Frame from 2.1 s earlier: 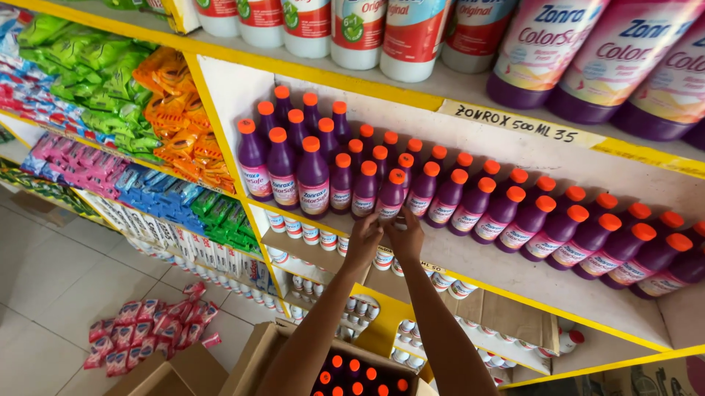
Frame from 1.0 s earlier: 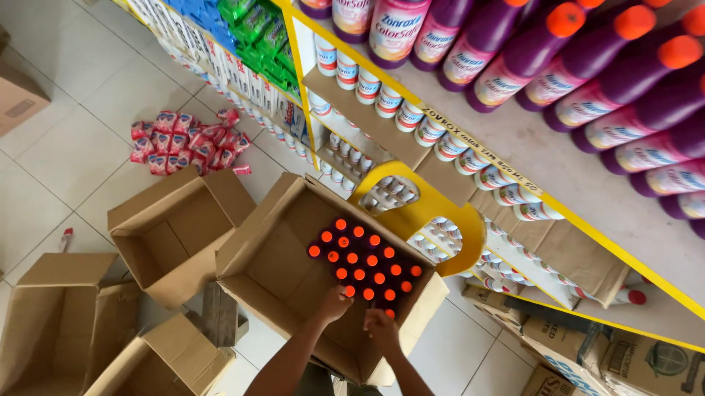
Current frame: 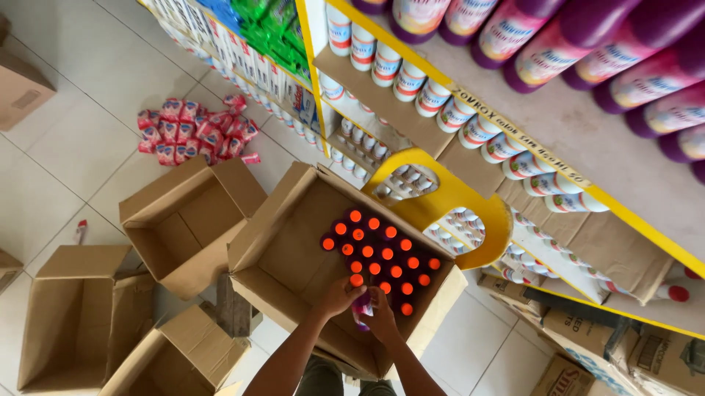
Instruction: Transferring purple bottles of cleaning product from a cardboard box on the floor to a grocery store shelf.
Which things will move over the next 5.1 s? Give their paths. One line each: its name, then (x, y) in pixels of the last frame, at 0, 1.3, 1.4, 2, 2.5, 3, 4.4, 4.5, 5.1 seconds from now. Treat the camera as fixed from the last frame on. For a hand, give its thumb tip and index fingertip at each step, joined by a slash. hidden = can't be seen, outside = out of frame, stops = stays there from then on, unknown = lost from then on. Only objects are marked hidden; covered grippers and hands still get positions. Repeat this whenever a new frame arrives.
purple bottle with orange cap: (361, 301) (647, 202) (653, 162) (616, 105) (625, 84) (622, 94) stops
purple bottle with orange cap: (405, 310) (405, 310) (405, 310) (405, 310) (405, 310) (405, 310) (388, 325) (390, 317) (411, 332)
left hand: (365, 288)/(360, 285) (542, 223)/(546, 185) (547, 189)/(554, 155) (533, 146)/(545, 98) (536, 155)/(548, 110) (523, 168)/(529, 130) (391, 324)/(387, 306) (395, 315)/(389, 300) (431, 306)/(422, 284)
right hand: (357, 316)/(366, 288) (552, 180)/(608, 158) (566, 156)/(631, 134) (552, 136)/(593, 114) (556, 132)/(591, 111) (559, 155)/(604, 131) (390, 336)/(390, 309) (385, 339)/(391, 305) (402, 338)/(403, 300)

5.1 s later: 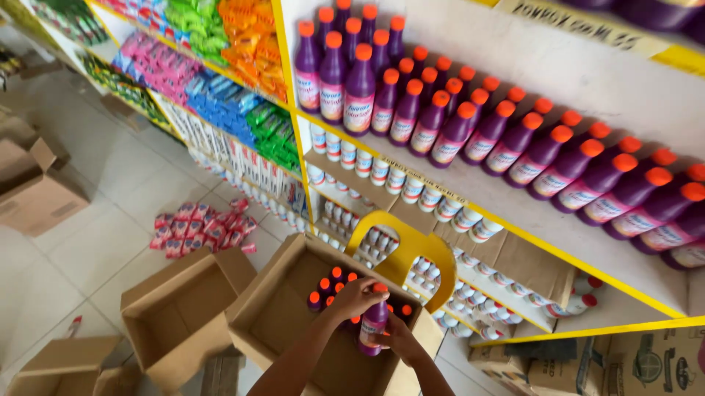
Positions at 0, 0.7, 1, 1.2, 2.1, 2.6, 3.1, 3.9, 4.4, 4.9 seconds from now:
purple bottle with orange cap: (373, 321) (471, 193) (479, 161) (483, 151) (486, 146) (477, 153) stops
purple bottle with orange cap: (315, 300) (315, 300) (315, 300) (315, 300) (315, 300) (315, 300) (315, 300) (311, 301) (335, 289) (428, 268)
left hand: (387, 297)/(382, 288) (459, 204)/(456, 189) (464, 183)/(458, 161) (466, 181)/(458, 159) (462, 188)/(461, 161) (389, 234)/(389, 222) (308, 319)/(301, 306) (313, 307)/(308, 294) (343, 291)/(336, 280) (441, 264)/(432, 245)
right hand: (370, 338)/(372, 311) (455, 212)/(472, 186) (465, 185)/(485, 162) (467, 180)/(486, 161) (471, 174)/(484, 172) (443, 230)/(455, 225) (321, 341)/(325, 327) (306, 332)/(322, 303) (329, 310)/(343, 294) (416, 283)/(433, 263)

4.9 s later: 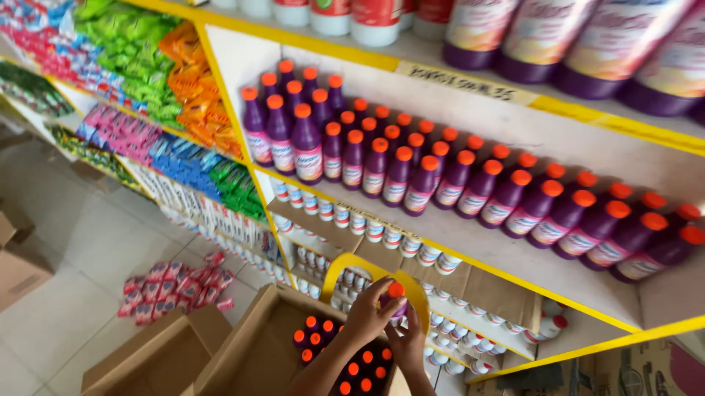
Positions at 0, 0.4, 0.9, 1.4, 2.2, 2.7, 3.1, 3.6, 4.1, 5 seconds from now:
purple bottle with orange cap: (393, 305) (452, 256) (454, 204) (454, 190) (442, 202) stops
purple bottle with orange cap: (322, 370) (322, 370) (322, 370) (322, 370) (322, 370) (322, 370) (315, 391) (314, 379) (311, 375) (395, 342)
left hand: (403, 299)/(394, 280) (462, 257)/(449, 230) (446, 224)/(434, 195) (442, 220)/(434, 194) (374, 264)/(370, 248) (311, 388)/(306, 381) (305, 395)/(306, 377) (314, 391)/(311, 381) (314, 379)/(297, 389) (412, 341)/(409, 321)
right hand: (386, 321)/(402, 299) (433, 272)/(453, 250) (439, 221)/(460, 202) (441, 217)/(463, 197) (439, 236)/(464, 224) outside/(331, 391) outside outside (305, 380)/(312, 366) (386, 361)/(395, 341)

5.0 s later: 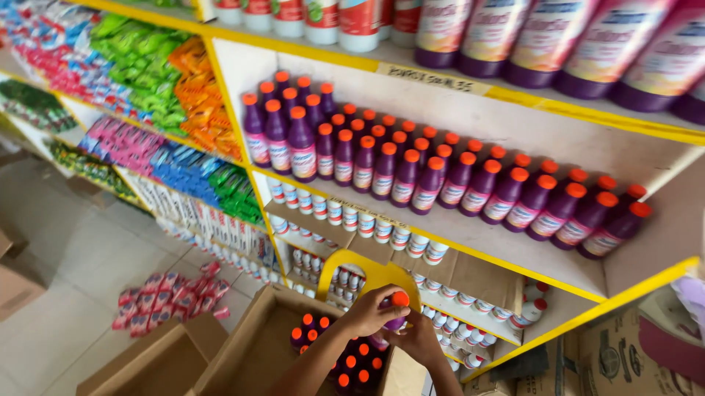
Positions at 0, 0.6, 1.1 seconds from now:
purple bottle with orange cap: (391, 316) (439, 295) (455, 262)
left hand: (407, 311)/(404, 295) (451, 280)/(438, 263) (440, 273)/(443, 265)
right hand: (384, 334)/(391, 318) (420, 316)/(441, 288) (445, 282)/(452, 263)

